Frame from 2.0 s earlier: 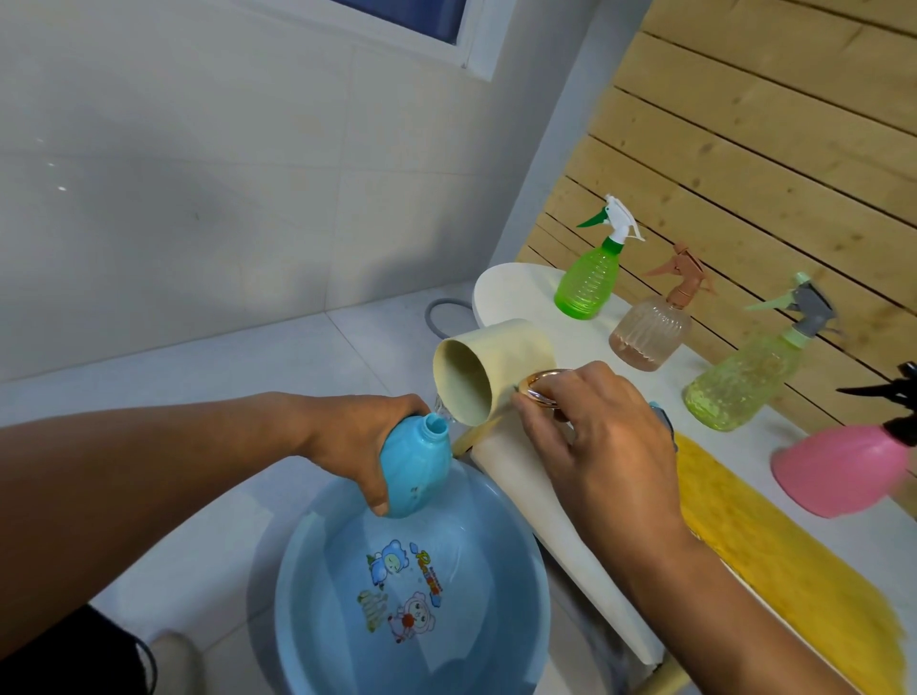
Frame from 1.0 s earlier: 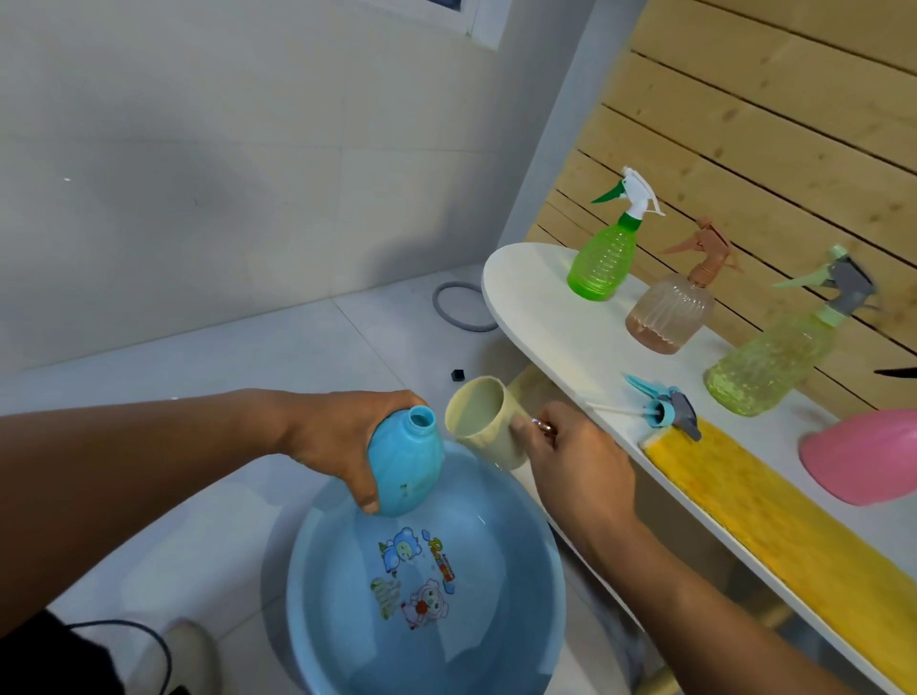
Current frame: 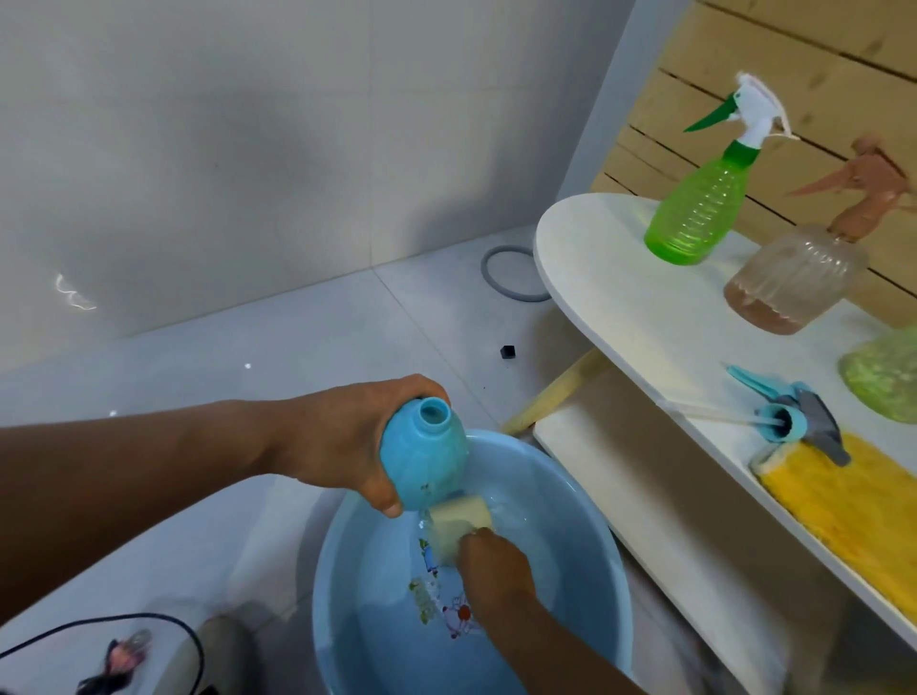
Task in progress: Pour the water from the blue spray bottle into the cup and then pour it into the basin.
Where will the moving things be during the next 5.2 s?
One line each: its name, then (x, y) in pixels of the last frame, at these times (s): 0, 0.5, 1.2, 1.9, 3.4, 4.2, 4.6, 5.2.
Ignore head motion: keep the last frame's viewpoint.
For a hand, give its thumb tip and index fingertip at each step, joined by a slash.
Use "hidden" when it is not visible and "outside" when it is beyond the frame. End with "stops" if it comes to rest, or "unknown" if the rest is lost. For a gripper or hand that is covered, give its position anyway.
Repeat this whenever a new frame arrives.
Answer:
blue spray bottle body: (424, 453) (403, 462) (429, 497) (452, 473) (465, 474) (468, 475) (438, 474) (429, 453)
cream cup with metal handle: (458, 524) (443, 532) (544, 428) (548, 400) (586, 376) (576, 366) (526, 438) (511, 531)
left hand: (400, 508)/(448, 416) (373, 524)/(429, 424) (394, 556)/(454, 462) (424, 527)/(476, 425) (439, 530)/(487, 429) (443, 536)/(498, 433) (410, 531)/(465, 436) (409, 509)/(450, 412)
right hand: (481, 562)/(472, 550) (477, 527)/(501, 557) (615, 420)/(626, 465) (626, 406)/(645, 439) (645, 412)/(659, 412) (635, 424)/(653, 428) (564, 433)/(597, 468) (530, 555)/(526, 537)

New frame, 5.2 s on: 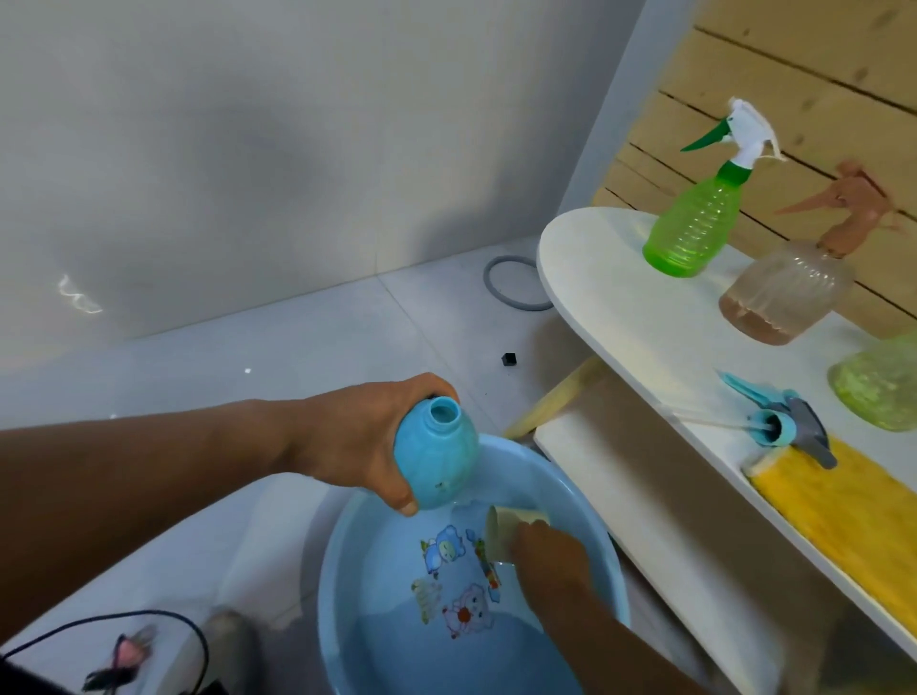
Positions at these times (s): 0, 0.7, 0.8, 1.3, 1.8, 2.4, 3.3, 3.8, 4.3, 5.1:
blue spray bottle body: (436, 451) (418, 441) (412, 444) (416, 457) (436, 460) (443, 462) (445, 462) (447, 465) (445, 463) (419, 471)
cream cup with metal handle: (512, 533) (426, 533) (438, 521) (523, 437) (529, 383) (530, 381) (538, 361) (539, 352) (531, 345) (504, 515)
left hand: (417, 505)/(456, 413) (402, 498)/(439, 403) (392, 500)/(433, 404) (387, 515)/(437, 420) (408, 523)/(458, 423) (419, 518)/(470, 413) (422, 517)/(466, 416) (423, 521)/(466, 419) (424, 521)/(471, 417) (390, 523)/(441, 436)
right hand: (530, 557)/(526, 540) (457, 525)/(478, 560) (472, 517)/(494, 552) (583, 426)/(608, 475) (604, 389)/(617, 422) (590, 395)/(606, 409) (595, 388)/(610, 389) (595, 390)/(606, 388) (584, 398)/(606, 398) (544, 518)/(542, 533)

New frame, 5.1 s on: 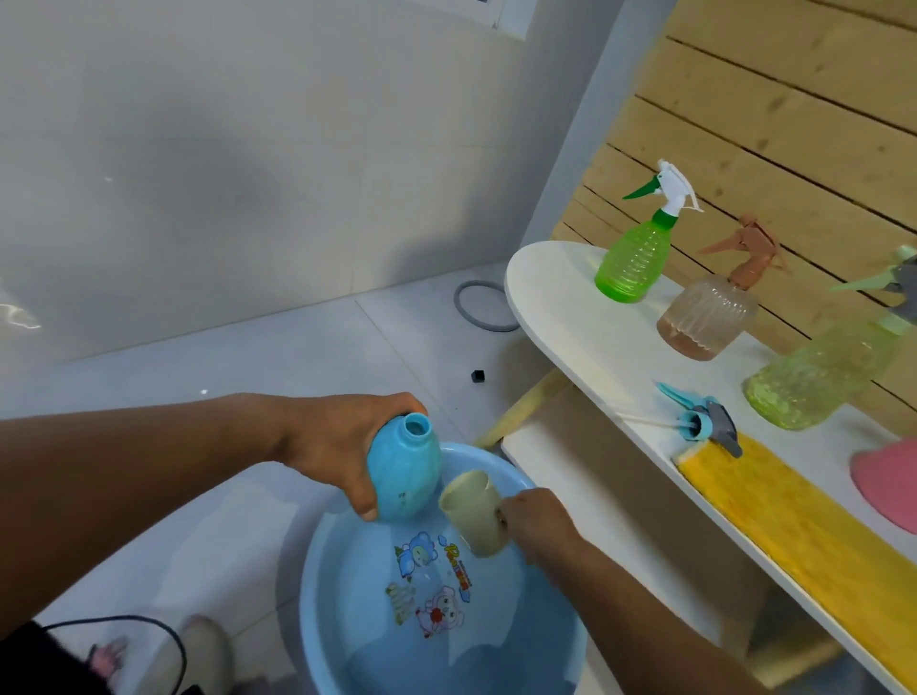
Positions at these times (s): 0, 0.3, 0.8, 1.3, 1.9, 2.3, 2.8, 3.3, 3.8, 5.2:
blue spray bottle body: (404, 466) (400, 459) (391, 444) (386, 442) (412, 460) (436, 461) (444, 460) (446, 455) (444, 454) (413, 469)
cream cup with metal handle: (476, 512) (485, 520) (398, 531) (438, 501) (509, 384) (510, 377) (518, 376) (524, 368) (526, 360) (478, 492)
left hand: (378, 511)/(423, 435) (376, 507)/(421, 430) (375, 491)/(414, 410) (363, 490)/(404, 413) (388, 509)/(433, 430) (416, 510)/(460, 428) (426, 509)/(469, 429) (428, 506)/(469, 422) (426, 505)/(465, 424) (386, 518)/(434, 440)
right hand: (511, 513)/(509, 527) (498, 538)/(490, 537) (409, 555)/(407, 563) (466, 506)/(473, 528) (568, 397)/(567, 423) (565, 396)/(565, 402) (569, 399)/(568, 393) (575, 399)/(575, 387) (576, 396)/(572, 387) (510, 484)/(510, 508)

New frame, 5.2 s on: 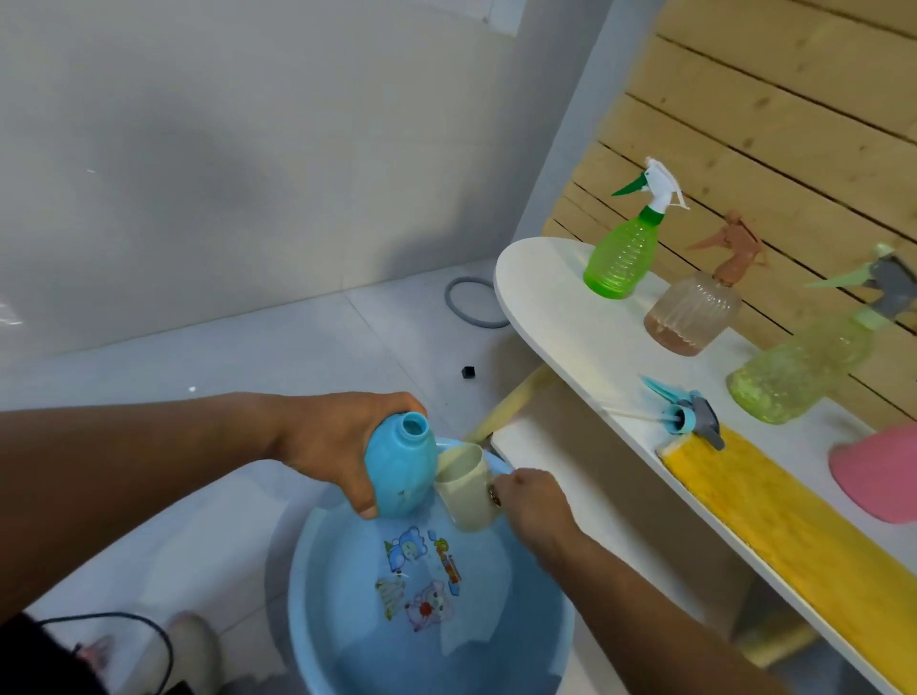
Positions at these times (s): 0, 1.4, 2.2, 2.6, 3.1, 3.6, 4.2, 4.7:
blue spray bottle body: (401, 463) (389, 444) (400, 451) (423, 453) stops
cream cup with metal handle: (467, 486) (398, 523) (494, 386) (497, 372) (504, 367) (505, 360) (501, 351) (506, 359)
left hand: (374, 512)/(423, 434) (368, 494)/(411, 416) (375, 500)/(421, 424) (402, 504)/(450, 420) stops
right hand: (499, 478)/(499, 501) (429, 528)/(433, 545) (554, 399)/(557, 427) (553, 388)/(554, 401) (557, 395)/(554, 387) (555, 394)/(555, 386) (549, 399)/(551, 386) (550, 389)/(559, 393)

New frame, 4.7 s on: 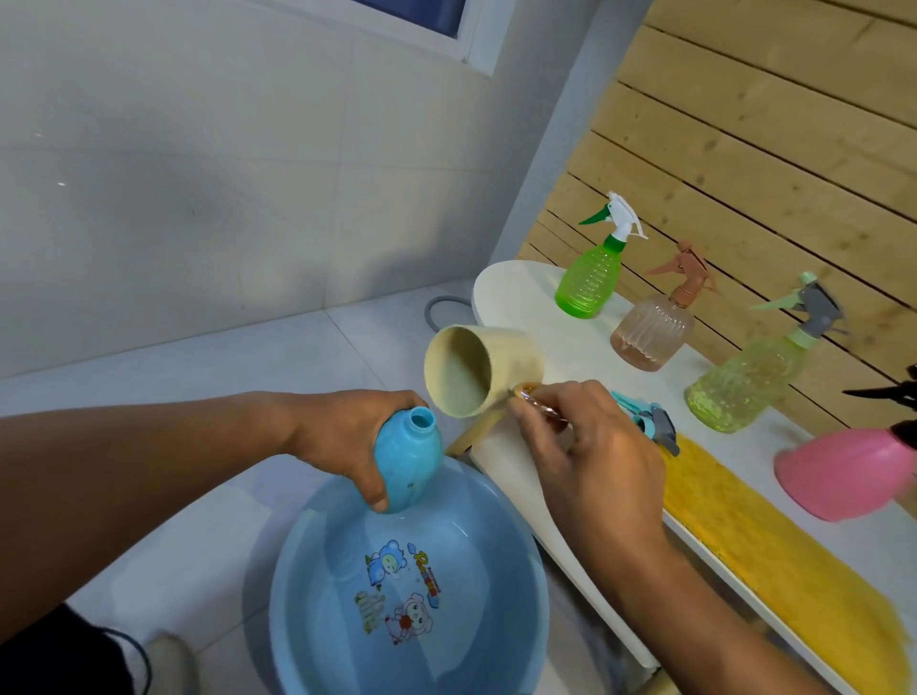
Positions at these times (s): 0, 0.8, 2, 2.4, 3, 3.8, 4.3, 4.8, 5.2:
blue spray bottle body: (407, 456) (380, 471) (360, 456) (370, 474) (409, 468) (420, 471) stops
cream cup with metal handle: (481, 371) (455, 552) (398, 520) (457, 451) (474, 398) (489, 389) (492, 380) (488, 372) (477, 370)
left hand: (389, 506)/(430, 430) (361, 515)/(401, 443) (336, 506)/(381, 433) (341, 520)/(390, 448) (388, 515)/(431, 436) (401, 520)/(444, 440) (401, 515)/(434, 443) (401, 516)/(435, 445) (405, 516)/(443, 441)
right hand: (520, 398)/(528, 402) (472, 550)/(465, 547) (435, 525)/(436, 541) (505, 457)/(514, 485) (524, 413)/(529, 428) (532, 416)/(533, 409) (532, 411)/(537, 406) (530, 416)/(536, 407) (519, 423)/(530, 420)

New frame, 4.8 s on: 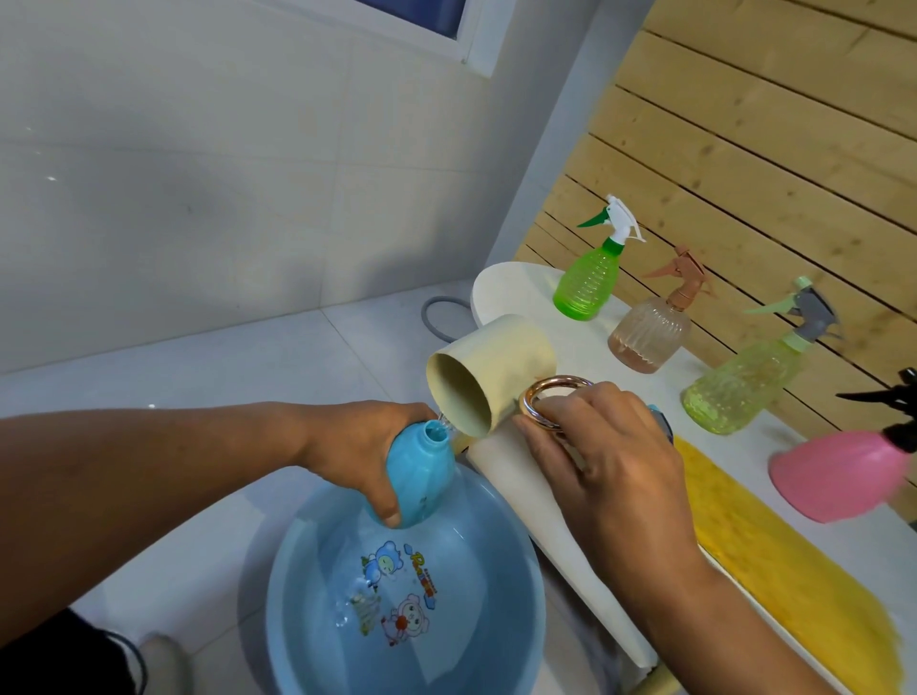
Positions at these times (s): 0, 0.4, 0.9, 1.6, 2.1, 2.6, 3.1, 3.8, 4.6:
blue spray bottle body: (420, 470) (420, 467) (382, 466) (386, 461) (385, 445) (386, 454) (385, 461) (406, 464) (411, 459)
cream cup with metal handle: (490, 374) (479, 372) (454, 485) (417, 519) (345, 550) (437, 473) (472, 443) (479, 386) (482, 377)
left hand: (401, 517)/(435, 446) (405, 518)/(443, 442) (361, 514)/(403, 439) (369, 501)/(403, 427) (372, 491)/(404, 415) (369, 508)/(406, 429) (364, 516)/(407, 434) (391, 516)/(433, 429) (394, 513)/(436, 425)
right hand: (532, 418)/(538, 409) (521, 425)/(532, 422) (486, 477)/(493, 500) (404, 536)/(395, 532) (375, 548)/(378, 565) (462, 477)/(470, 494) (521, 446)/(523, 469) (531, 405)/(535, 415) (526, 406)/(527, 402)

